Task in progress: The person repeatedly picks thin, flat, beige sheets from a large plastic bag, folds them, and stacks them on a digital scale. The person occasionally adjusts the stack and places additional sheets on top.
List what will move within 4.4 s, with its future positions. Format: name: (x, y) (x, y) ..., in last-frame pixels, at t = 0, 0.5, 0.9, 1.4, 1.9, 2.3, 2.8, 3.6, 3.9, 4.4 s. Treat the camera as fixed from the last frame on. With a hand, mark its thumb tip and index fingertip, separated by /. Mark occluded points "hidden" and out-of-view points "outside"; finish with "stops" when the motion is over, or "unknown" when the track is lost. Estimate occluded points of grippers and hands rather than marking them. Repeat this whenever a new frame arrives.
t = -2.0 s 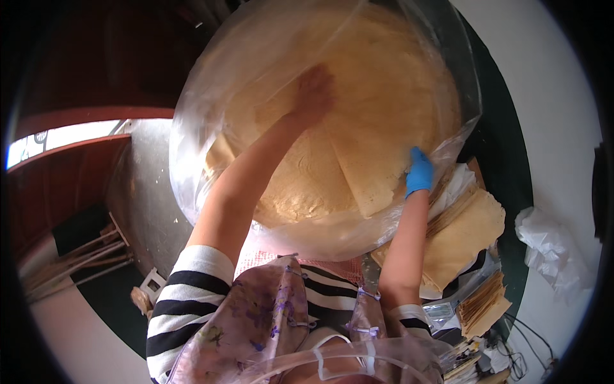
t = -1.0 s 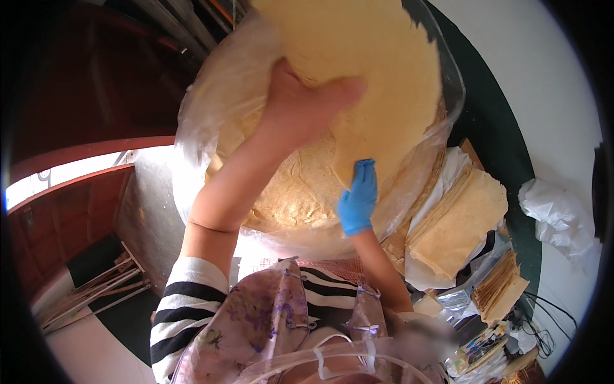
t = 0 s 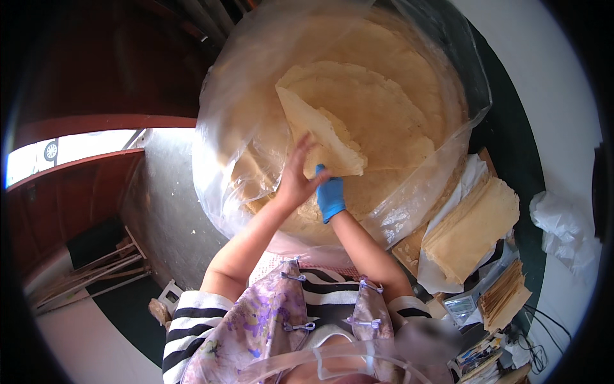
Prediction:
thin beige sheet: (350, 120) (354, 125) (350, 128) (392, 118) (383, 149) (490, 240) (483, 229) stops
thin beige sheet: hidden hidden hidden hidden hidden (351, 117) (351, 117) (346, 127) (329, 124) (356, 124)
folded beige sheet scraps: (251, 178) (251, 178) (251, 178) (251, 178) (251, 178) (251, 178) (251, 178) (260, 188) (266, 184) (244, 177)
left hand: (328, 173)/(315, 143) (327, 126)/(320, 98) (315, 143)/(303, 127) (375, 124)/(372, 99) (369, 166)/(370, 159) (474, 244)/(478, 228) (409, 243)/(416, 225) (259, 167)/(234, 144) (252, 140)/(215, 131) (301, 206)/(307, 185)
right hand: (313, 167)/(316, 157) (317, 187)/(324, 179) (333, 177)/(347, 146) (393, 159)/(383, 151) (395, 205)/(375, 192) (387, 284)/(373, 269) (393, 257)/(388, 250) (317, 182)/(321, 176) (358, 135)/(358, 142) (322, 162)/(329, 164)

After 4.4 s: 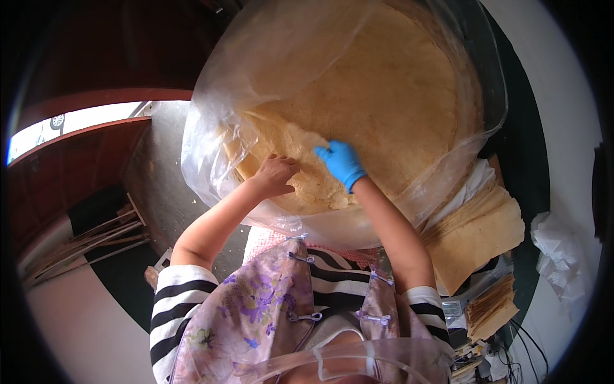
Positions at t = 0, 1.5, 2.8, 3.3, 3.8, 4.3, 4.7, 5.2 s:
thin beige sheet: (360, 110) (382, 86) (332, 117) (357, 115) (352, 114) (375, 109) (392, 117) (439, 175)
left hand: (295, 188)/(303, 167) (315, 20)/(310, 20) (261, 167)/(255, 156) (329, 139)/(319, 108) (326, 123)/(311, 99) (368, 154)/(362, 123) (368, 113)/(362, 92) (401, 207)/(413, 185)
right hand: (320, 145)/(327, 148) (366, 150)/(384, 122) (397, 157)/(388, 134) (337, 148)/(335, 141) (334, 174)/(348, 136) (360, 163)/(367, 151) (394, 159)/(381, 150) (372, 253)/(365, 242)

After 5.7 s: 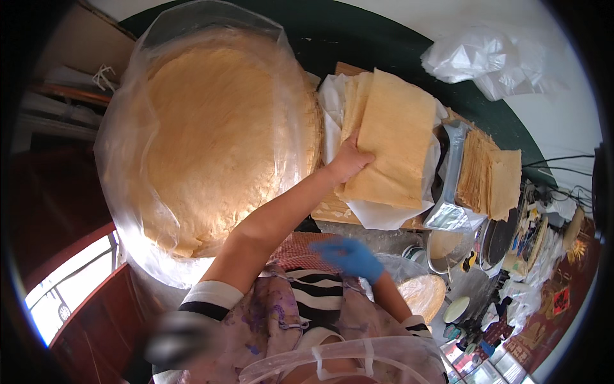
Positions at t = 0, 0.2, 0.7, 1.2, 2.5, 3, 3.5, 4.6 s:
thin beige sheet: (395, 139) (388, 140) (376, 141) stops
thin beige sheet: (216, 144) (216, 144) (216, 144) (216, 144) (229, 112) (194, 90) (169, 150) (203, 151)
large clear plastic bag: (206, 144) (206, 144) (206, 144) (210, 167) (212, 150) stops
folded beige sheet scraps: (171, 242) (171, 242) (171, 242) (182, 250) hidden hidden (174, 235) (174, 235)
left hand: (377, 157)/(370, 129) (373, 168)/(368, 135) (356, 209)/(365, 196) (166, 230)/(158, 214) (177, 111)/(166, 104) (141, 89)/(140, 78) (147, 227)/(144, 222) (192, 176)/(171, 165)
right hand: (331, 246)/(324, 237) (393, 133)/(406, 106) (359, 98)/(365, 74) (203, 230)/(192, 217) (262, 130)/(276, 104) (240, 176)/(234, 151) (255, 131)/(241, 123) (218, 207)/(211, 178)

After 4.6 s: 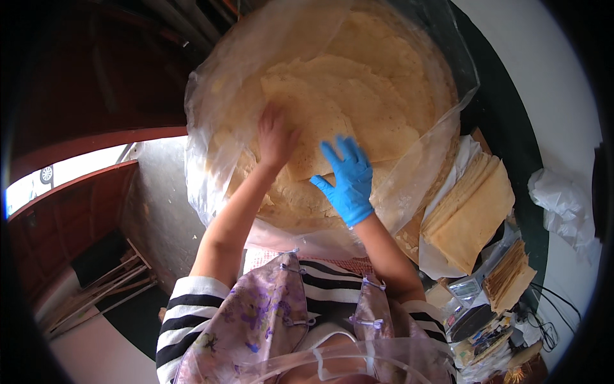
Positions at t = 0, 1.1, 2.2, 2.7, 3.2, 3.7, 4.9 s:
thin beige sheet: (336, 120) (379, 145) (470, 214) (477, 214) stops
thin beige sheet: hidden hidden (338, 116) (338, 116) (339, 121) (330, 92) (365, 78)
large clear plastic bag: (326, 125) (326, 125) (326, 125) (326, 125) (320, 139) (308, 136) (322, 122)
folded beige sheet scraps: (254, 186) (254, 186) (254, 186) (252, 192) (253, 197) (270, 163) (270, 163)
left hand: (295, 130)/(281, 107) (356, 165)/(354, 151) (430, 260)/(455, 247) (272, 167)/(272, 164) (251, 157)/(250, 131) (213, 91)/(172, 84) (311, 31)/(295, 25)
right hand: (314, 181)/(325, 151) (372, 193)/(368, 178) (471, 179)/(490, 164) (333, 193)/(323, 176) (330, 185)/(328, 179) (374, 82)/(370, 86) (356, 144)/(372, 115)

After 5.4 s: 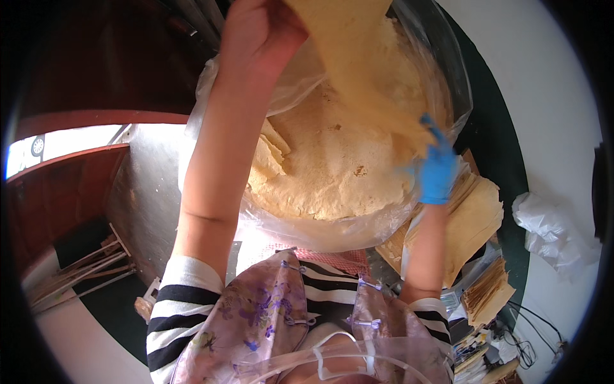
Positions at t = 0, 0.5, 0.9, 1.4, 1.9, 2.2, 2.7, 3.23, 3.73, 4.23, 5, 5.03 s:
thin beige sheet: (365, 62) (326, 82) (323, 131) (320, 137) (317, 138) (314, 143) (317, 142) (320, 141) (325, 144) (332, 145) (336, 143) (337, 142)
left hand: outside (216, 149)/(214, 135) (262, 202)/(246, 177) (246, 179)/(242, 159) (240, 197)/(235, 178) (243, 200)/(233, 180) (243, 210)/(219, 184) (295, 207)/(299, 183) (293, 251)/(303, 232) (326, 155)/(317, 126) (307, 136)/(289, 114) (306, 139)/(287, 118)
right hand: (434, 144)/(429, 122) (443, 138)/(433, 120) (296, 196)/(298, 160) (367, 133)/(391, 104) (399, 111)/(407, 95) (374, 121)/(386, 94) (284, 205)/(274, 175) (276, 201)/(273, 184) (281, 193)/(282, 178) (317, 190)/(319, 181) (328, 195)/(338, 155) (328, 196)/(338, 155)

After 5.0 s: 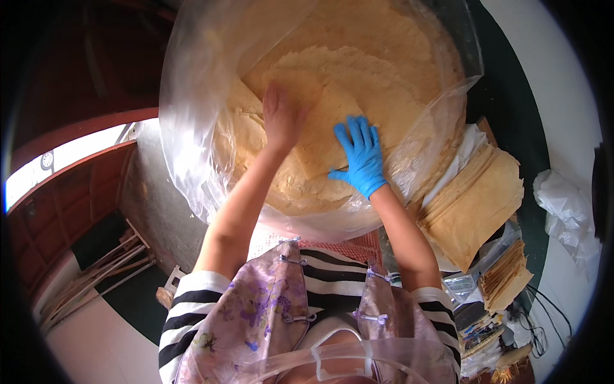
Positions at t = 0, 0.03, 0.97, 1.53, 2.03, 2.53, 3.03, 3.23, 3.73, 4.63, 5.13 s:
thin beige sheet: (336, 115) (337, 114) (364, 105) (419, 170) (490, 239) (474, 205) (478, 211) stops
folded beige sheet scraps: (240, 130) (240, 130) (240, 130) (240, 130) (240, 130) (240, 130) (240, 130) (243, 124) (230, 160) (230, 140) (230, 140)
left hand: (304, 111)/(282, 89) (303, 114)/(279, 94) (340, 109)/(331, 90) (350, 207)/(358, 191) (495, 264)/(521, 250) (425, 249)/(448, 229) (363, 160)/(368, 151) (277, 114)/(290, 101) (226, 151)/(231, 149) (277, 196)/(287, 168) (286, 195)/(289, 153)
right hand: (332, 172)/(339, 128) (332, 173)/(339, 128) (363, 148)/(358, 138) (391, 263)/(418, 240) (501, 257)/(499, 244) (486, 214)/(487, 210) (400, 192)/(404, 169) (311, 189)/(307, 170) (291, 179)/(287, 155) (290, 154)/(293, 139) (342, 102)/(344, 107)

